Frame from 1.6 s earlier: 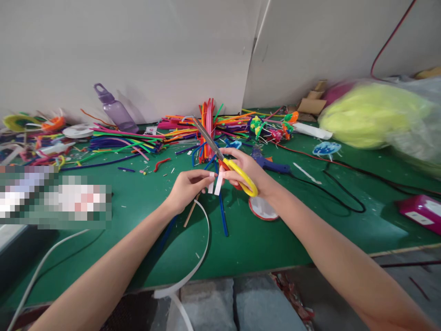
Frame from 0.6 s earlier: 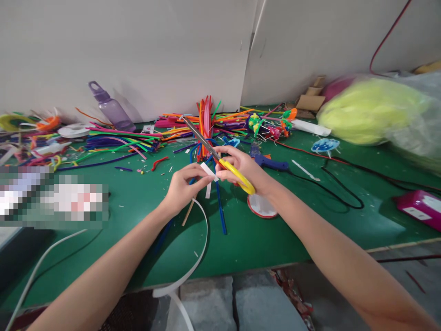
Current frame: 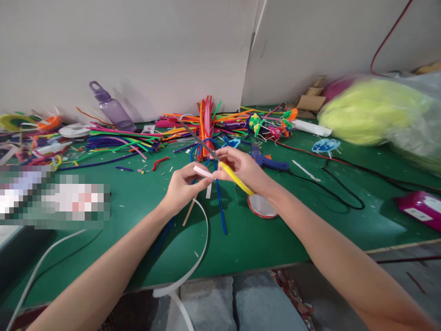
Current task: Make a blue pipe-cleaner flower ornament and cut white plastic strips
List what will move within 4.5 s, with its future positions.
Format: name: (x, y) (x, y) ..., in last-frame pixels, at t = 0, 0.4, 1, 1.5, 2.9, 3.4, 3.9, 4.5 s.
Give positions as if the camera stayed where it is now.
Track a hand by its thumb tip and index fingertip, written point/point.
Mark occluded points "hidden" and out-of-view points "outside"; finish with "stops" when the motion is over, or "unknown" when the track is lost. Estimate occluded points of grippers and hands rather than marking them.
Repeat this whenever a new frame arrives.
yellow-handled scissors: (220, 163) (236, 164) (236, 177) stops
short white plastic strip: (203, 172) (194, 165) stops
left hand: (214, 179)/(211, 179) (205, 171)/(203, 171) (205, 173)/(205, 170) (206, 173)/(205, 170) (206, 173)/(206, 173) (205, 172)/(205, 172) (205, 171)/(205, 169) (205, 170)/(204, 169)
right hand: (213, 178)/(213, 158) (224, 182)/(232, 163) (226, 194)/(228, 174) (226, 194)/(228, 176) (228, 194)/(230, 175) stops

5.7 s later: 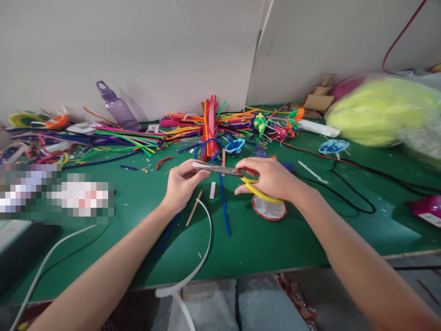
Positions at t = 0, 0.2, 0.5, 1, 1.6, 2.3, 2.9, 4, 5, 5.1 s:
short white plastic strip: (203, 165) (204, 165) (205, 166) (205, 166) (206, 165) (207, 166) (208, 166) (213, 171) stops

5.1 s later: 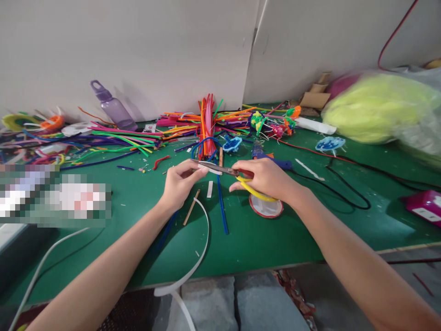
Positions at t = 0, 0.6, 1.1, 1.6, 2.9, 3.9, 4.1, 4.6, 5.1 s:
yellow-handled scissors: (238, 177) (248, 160) (234, 170) (233, 174) (241, 178) stops
short white plastic strip: (211, 170) (203, 167) (215, 175) (214, 176) (197, 166) stops
left hand: (208, 169)/(206, 172) (201, 166)/(200, 170) (217, 177)/(214, 179) (221, 180)/(220, 184) (205, 173)/(207, 170) (206, 171)/(208, 173) stops
right hand: (227, 189)/(232, 176) (234, 172)/(240, 163) (222, 182)/(223, 168) (222, 182)/(220, 170) (229, 197)/(234, 179) (231, 195)/(236, 177) (231, 195)/(236, 177) (231, 194)/(237, 177) (231, 191)/(238, 177)

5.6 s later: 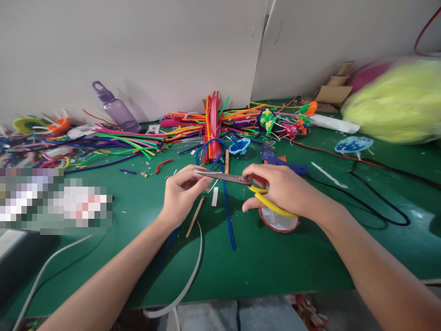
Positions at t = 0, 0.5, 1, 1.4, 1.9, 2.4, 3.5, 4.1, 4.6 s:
yellow-handled scissors: (251, 185) (253, 185) (253, 184) (250, 185) (252, 185) (252, 183) (252, 184) (247, 184) (241, 189)
short white plastic strip: (205, 173) (206, 173) (208, 172) (208, 174) (209, 174) (211, 173) (217, 181) (226, 189) (223, 187)
left hand: (212, 178)/(211, 183) (213, 179)/(213, 185) (211, 177)/(209, 179) (212, 178)/(212, 180) (214, 179)/(211, 182) (208, 176)/(208, 178) (211, 178)/(210, 182) (224, 189)/(222, 192) (229, 194)/(228, 195)
right hand: (238, 209)/(245, 182) (239, 207)/(244, 185) (240, 204)/(247, 185) (238, 210)/(244, 185) (239, 209)/(245, 187) (239, 208)/(245, 184) (239, 210)/(244, 183) (234, 195)/(233, 182) (231, 197)/(228, 184)

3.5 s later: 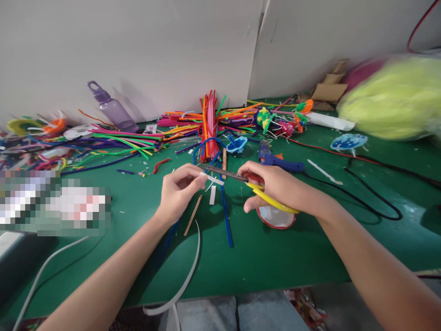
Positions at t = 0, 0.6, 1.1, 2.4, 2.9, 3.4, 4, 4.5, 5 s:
yellow-handled scissors: (248, 182) (243, 182) (237, 187) (247, 181) (247, 182) (248, 181) (249, 181) (246, 181) (246, 183)
short white plastic strip: (213, 179) (222, 188) (219, 186) (197, 171) (196, 170) (197, 170) (197, 168) (200, 170) (201, 170)
left hand: (207, 176)/(206, 181) (220, 187)/(219, 190) (225, 192)/(225, 194) (205, 177)/(207, 174) (206, 176)/(208, 175) (206, 176)/(207, 177) (207, 174)/(206, 176) (207, 176)/(207, 176) (210, 177)/(208, 178)
right hand: (236, 208)/(241, 181) (230, 193)/(229, 180) (228, 195)/(224, 183) (235, 205)/(236, 178) (234, 207)/(237, 181) (234, 202)/(238, 179) (238, 199)/(240, 176) (235, 205)/(238, 178) (233, 205)/(236, 181)

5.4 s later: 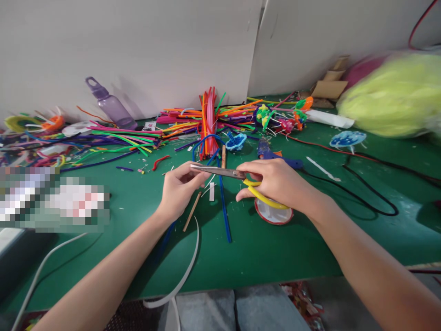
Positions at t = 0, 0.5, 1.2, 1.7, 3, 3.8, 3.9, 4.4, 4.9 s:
short white plastic strip: (201, 166) (203, 166) (206, 168) (206, 168) (210, 172) (220, 181) (220, 181) (217, 180) (197, 165)
left hand: (210, 173)/(207, 175) (206, 171)/(205, 171) (208, 173)/(207, 175) (209, 173)/(208, 179) (209, 173)/(207, 178) (222, 183)/(220, 185) (225, 186)/(223, 188) (226, 187)/(224, 191) (204, 170)/(205, 171)
right hand: (232, 199)/(236, 177) (233, 199)/(239, 176) (231, 200)/(236, 179) (232, 200)/(237, 179) (231, 199)/(237, 179) (228, 188)/(229, 172) (228, 188)/(228, 172) (225, 188)/(226, 172) (233, 197)/(239, 173)

